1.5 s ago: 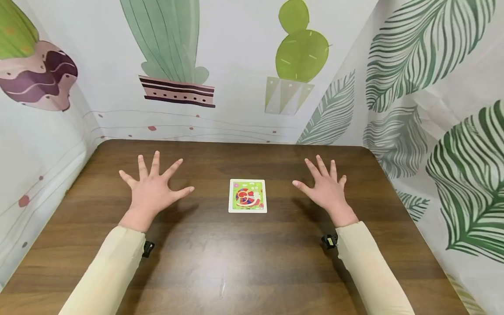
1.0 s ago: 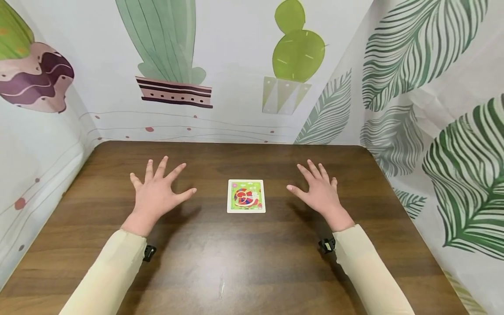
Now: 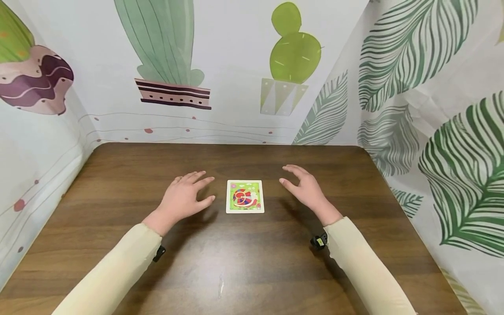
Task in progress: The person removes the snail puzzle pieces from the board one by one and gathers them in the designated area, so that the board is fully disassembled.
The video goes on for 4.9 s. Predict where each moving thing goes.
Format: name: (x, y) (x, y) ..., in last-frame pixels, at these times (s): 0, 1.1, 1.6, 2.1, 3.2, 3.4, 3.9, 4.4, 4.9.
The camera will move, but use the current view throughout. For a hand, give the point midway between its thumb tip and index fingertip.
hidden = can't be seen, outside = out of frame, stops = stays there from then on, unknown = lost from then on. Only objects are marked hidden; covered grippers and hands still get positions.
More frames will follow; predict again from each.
left hand: (213, 189) (243, 203) stops
right hand: (283, 174) (269, 175) (261, 183) (258, 184) (260, 188) (261, 188) (260, 183) stops

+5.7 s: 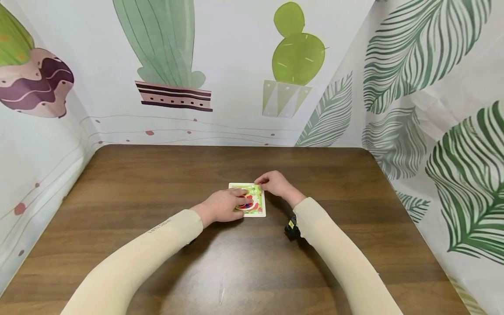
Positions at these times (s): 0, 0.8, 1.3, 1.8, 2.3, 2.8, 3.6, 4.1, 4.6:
green corner puzzle piece: (257, 189) (257, 189) (261, 185) (271, 183) (278, 183) (291, 185) (306, 186) (313, 187) (317, 187)
right hand: (258, 186) (256, 186) (262, 181) (272, 179) (279, 178) (293, 181) (307, 182) (315, 183) (318, 184)

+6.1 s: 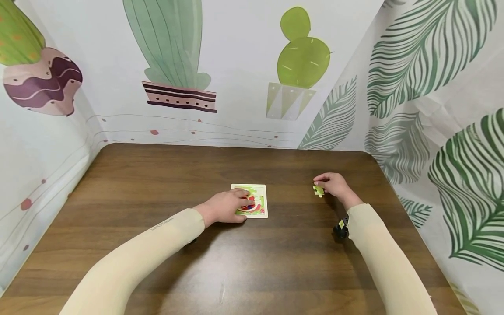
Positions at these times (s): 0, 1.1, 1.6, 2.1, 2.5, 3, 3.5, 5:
right hand: (316, 182) (283, 179) (272, 182) (263, 184) (257, 185) (256, 187) stops

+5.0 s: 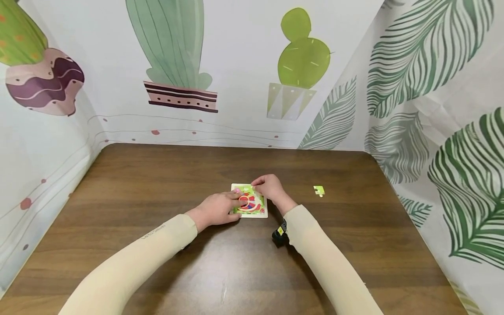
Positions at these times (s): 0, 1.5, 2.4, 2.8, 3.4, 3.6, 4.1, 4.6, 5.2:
green edge puzzle piece with two tabs: (249, 189) (252, 187) (283, 185) (289, 186) (296, 188) stops
right hand: (253, 188) (258, 186) (288, 182) (294, 182) (301, 185) stops

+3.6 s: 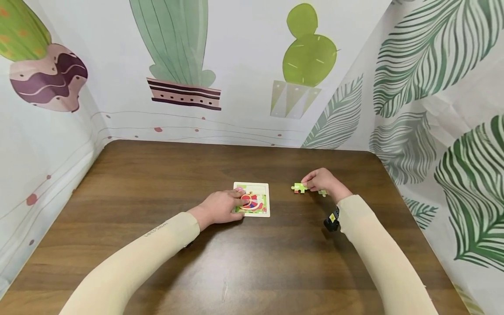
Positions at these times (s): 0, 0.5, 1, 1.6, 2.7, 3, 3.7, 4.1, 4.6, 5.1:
right hand: (304, 185) (306, 186) (306, 187) (306, 186) (306, 184) (298, 177) (269, 178) (259, 179) (250, 183) (249, 183)

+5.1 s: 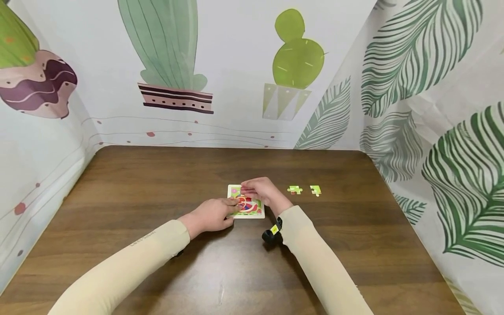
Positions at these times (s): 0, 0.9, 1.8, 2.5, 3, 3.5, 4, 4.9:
pink and green corner puzzle piece: (235, 191) (235, 191) (236, 190) (237, 189) (247, 188) (259, 185) (269, 183) (274, 188)
right hand: (244, 185) (241, 186) (240, 186) (241, 184) (251, 184) (264, 181) (273, 179) (277, 185)

